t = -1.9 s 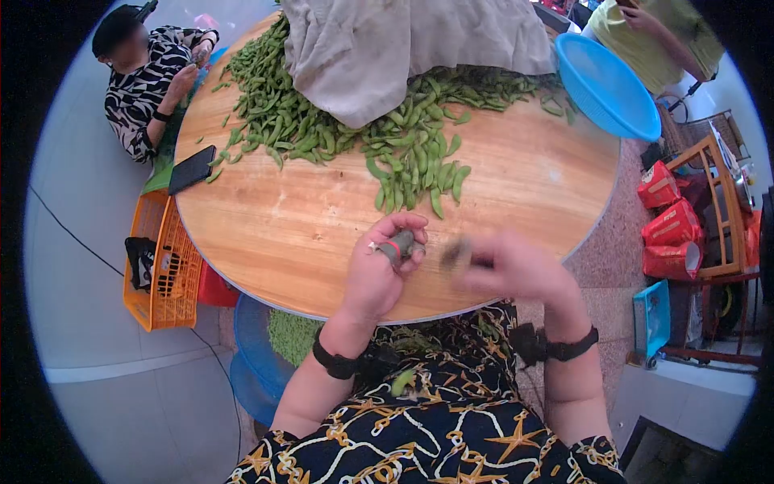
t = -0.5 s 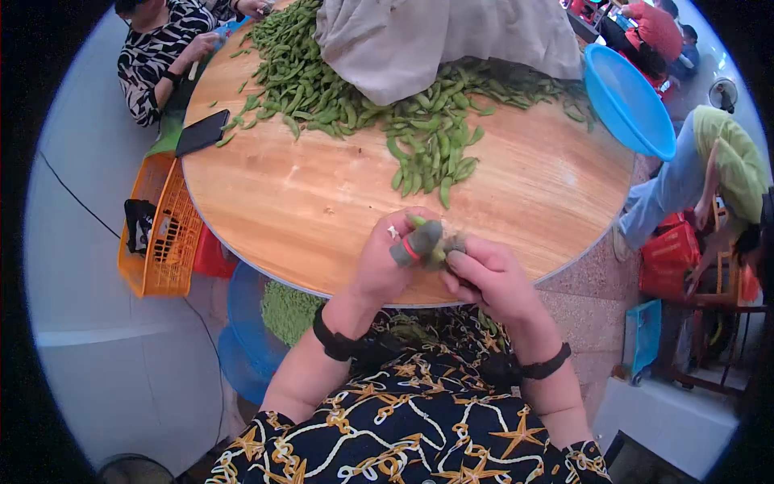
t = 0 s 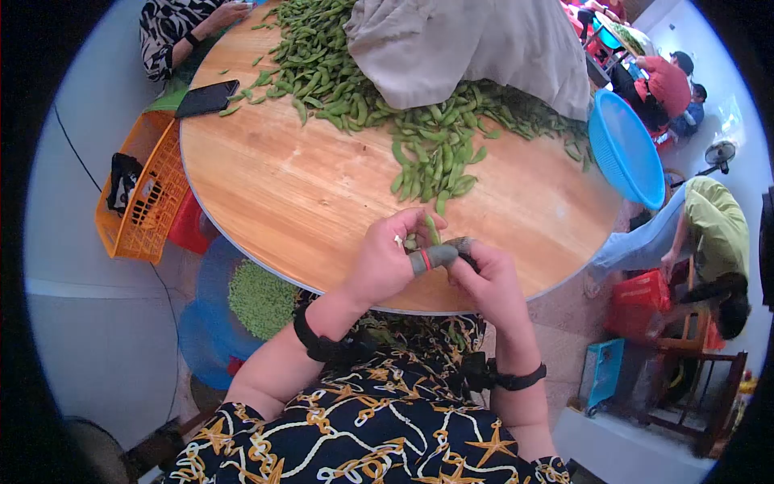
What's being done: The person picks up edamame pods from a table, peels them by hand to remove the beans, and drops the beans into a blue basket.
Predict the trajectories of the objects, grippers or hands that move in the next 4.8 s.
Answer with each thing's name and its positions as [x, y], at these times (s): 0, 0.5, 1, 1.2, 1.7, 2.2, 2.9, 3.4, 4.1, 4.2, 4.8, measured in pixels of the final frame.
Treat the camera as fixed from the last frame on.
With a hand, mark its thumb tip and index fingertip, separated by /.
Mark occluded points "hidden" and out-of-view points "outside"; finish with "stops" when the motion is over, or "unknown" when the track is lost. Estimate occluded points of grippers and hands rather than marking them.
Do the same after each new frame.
green edamame pod: [432, 231] [444, 226] [440, 209] [426, 207] [427, 232] [429, 261] hidden hidden hidden hidden hidden
green edamame pod: [440, 203] [440, 203] [440, 203] [440, 203] [440, 203] [440, 203] [452, 201] [428, 240] [431, 249] [435, 249] [439, 244]
handful of shelled beans: [410, 243] [416, 244] hidden hidden hidden hidden [404, 224] hidden hidden hidden hidden
left hand: [449, 256]/[442, 233] [450, 251]/[448, 221] [435, 234]/[448, 217] [424, 226]/[432, 207] [452, 277]/[468, 255] [429, 229]/[432, 226] [429, 225]/[427, 204] [427, 226]/[428, 223] [427, 230]/[435, 243] [437, 235]/[442, 237] [440, 237]/[441, 215]
right hand: [449, 258]/[445, 266] [460, 234]/[459, 230] [446, 224]/[450, 220] [433, 220]/[433, 218] [467, 240]/[462, 244] [453, 235]/[452, 247] [457, 215]/[470, 211] [438, 242]/[433, 248] [440, 252]/[428, 258] [441, 252]/[429, 256] [463, 237]/[456, 242]

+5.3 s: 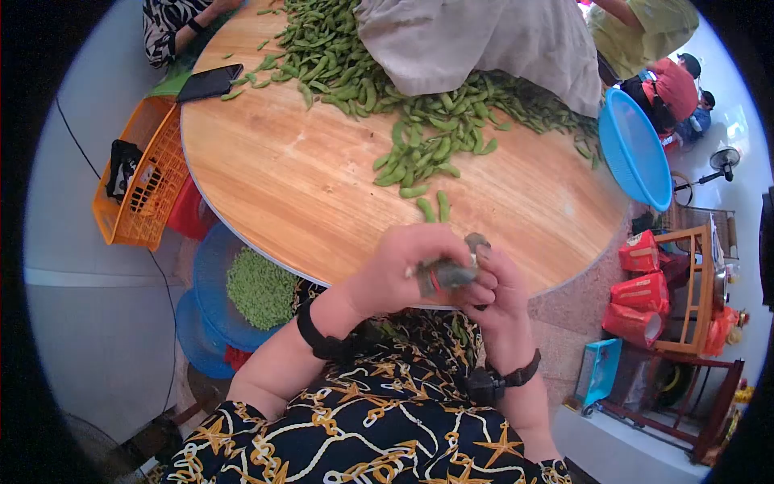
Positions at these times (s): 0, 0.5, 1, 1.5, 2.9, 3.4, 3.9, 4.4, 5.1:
green edamame pod: [443, 206] [445, 209] [443, 214] [439, 218] [443, 262] hidden hidden hidden hidden
green edamame pod: [426, 211] [426, 211] [426, 211] [426, 211] [426, 211] [448, 214] [436, 243] [436, 222] [435, 210]
left hand: [462, 278]/[463, 259] [391, 205]/[405, 185] [437, 219]/[438, 203] [438, 221]/[437, 217] [422, 232]/[438, 202] [413, 201]/[421, 183] [433, 225]/[432, 215] [444, 231]/[436, 226] [444, 225]/[440, 202]
right hand: [485, 248]/[478, 256] [458, 215]/[451, 201] [454, 233]/[455, 238] [451, 238]/[447, 254] [450, 244]/[442, 251] [448, 222]/[459, 225] [453, 262]/[450, 258] [453, 246]/[446, 261] [450, 224]/[444, 229]

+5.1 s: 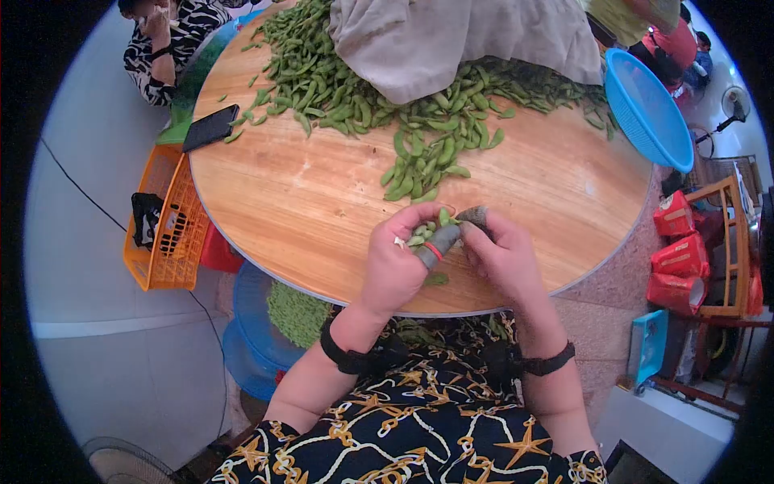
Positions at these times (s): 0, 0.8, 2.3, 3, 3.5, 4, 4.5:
green edamame pod: hidden hidden hidden [430, 239] [435, 249] [451, 248] [461, 249]
handful of shelled beans: [421, 234] [434, 250] [434, 256] [430, 253] [427, 250] [427, 250] [421, 242]
left hand: [455, 234]/[448, 210] [468, 260]/[455, 202] [470, 266]/[469, 240] [446, 246]/[448, 239] [440, 253]/[441, 241] [453, 258]/[452, 237] [454, 248]/[460, 240]
right hand: [463, 230]/[459, 235] [466, 226]/[460, 221] [463, 220]/[459, 219] [462, 241]/[461, 238] [451, 246]/[468, 245] [464, 241]/[476, 250] [459, 261]/[466, 265]

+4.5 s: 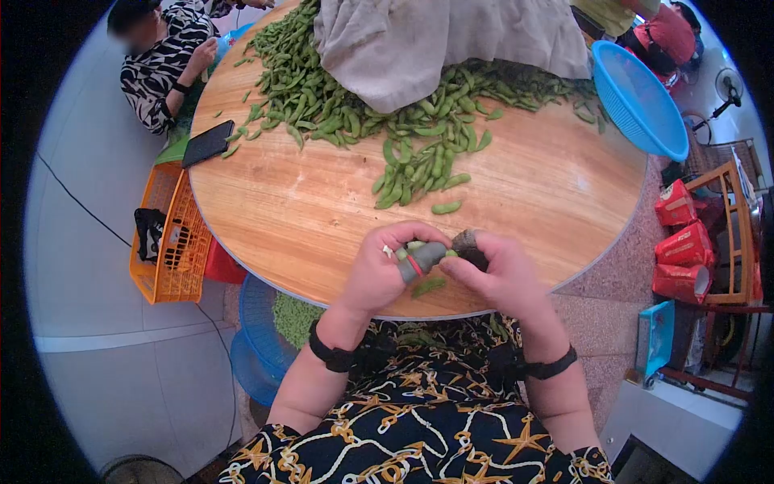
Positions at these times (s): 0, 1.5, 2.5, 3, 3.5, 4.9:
green edamame pod: [449, 253] [446, 247] [440, 269] [430, 262] [445, 258] hidden
left hand: [442, 252]/[447, 243] [444, 258]/[450, 223] [444, 259]/[453, 228] [426, 252]/[435, 230] [434, 246]/[432, 242] [424, 237]/[433, 231]
right hand: [448, 264]/[456, 268] [459, 250]/[459, 259] [447, 259]/[449, 276] [440, 269]/[443, 266] [436, 264]/[456, 259] [439, 262]/[460, 262]

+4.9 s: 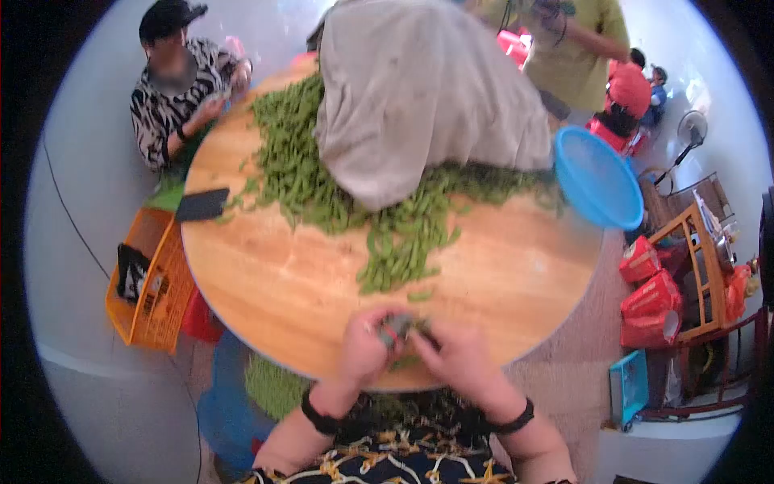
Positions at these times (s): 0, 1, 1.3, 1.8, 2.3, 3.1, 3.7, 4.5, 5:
green edamame pod: [420, 296] [408, 314] [410, 322] [409, 319] [422, 319] hidden hidden hidden hidden
green edamame pod: hidden hidden hidden hidden hidden hidden [417, 312] [406, 326] [405, 311]
left hand: [402, 321]/[410, 316] [409, 327]/[412, 313] [402, 321]/[404, 312] [416, 336]/[414, 324] [411, 327]/[416, 301] [376, 315]/[381, 298] [215, 374]/[208, 357] [408, 315]/[407, 307] [410, 318]/[409, 313]
right hand: [415, 342]/[432, 341] [436, 321]/[429, 330] [425, 331]/[420, 348] [420, 332]/[414, 339] [432, 310]/[431, 319] [410, 332]/[412, 325] [422, 313]/[427, 313] [424, 325]/[418, 340] [419, 314]/[420, 326]

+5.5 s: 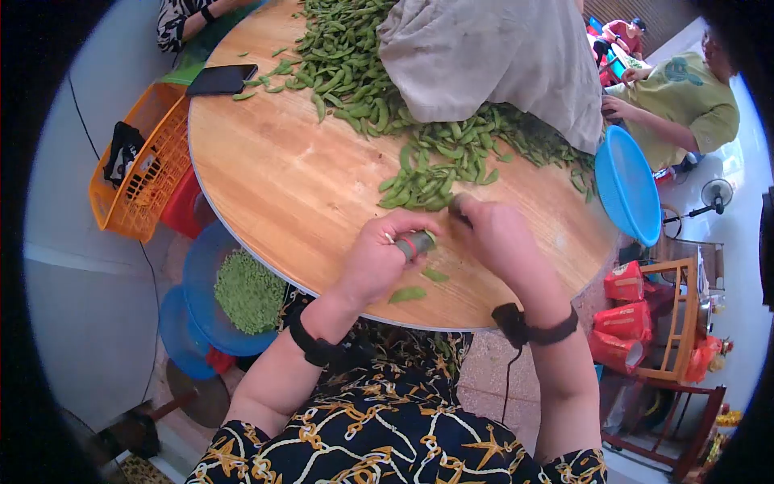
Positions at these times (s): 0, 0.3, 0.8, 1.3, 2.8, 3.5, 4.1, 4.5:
green edamame pod: hidden hidden [453, 249] [453, 249] [426, 253] hidden hidden hidden
green edamame pod: hidden hidden hidden [448, 207] [448, 207] [438, 225] [436, 257] [437, 273]
left hand: [427, 241]/[440, 230] [441, 266]/[444, 259] [430, 287]/[443, 274] [419, 246]/[417, 245] [434, 266]/[430, 261] [424, 282]/[439, 270] [435, 258]/[433, 251] [438, 262]/[437, 260]
right hand: [463, 219]/[467, 212] [453, 258]/[456, 258] [456, 268]/[459, 274] [455, 310]/[445, 285] [442, 267]/[433, 277] [451, 235]/[465, 232] [454, 271]/[449, 290] [449, 278]/[443, 297]

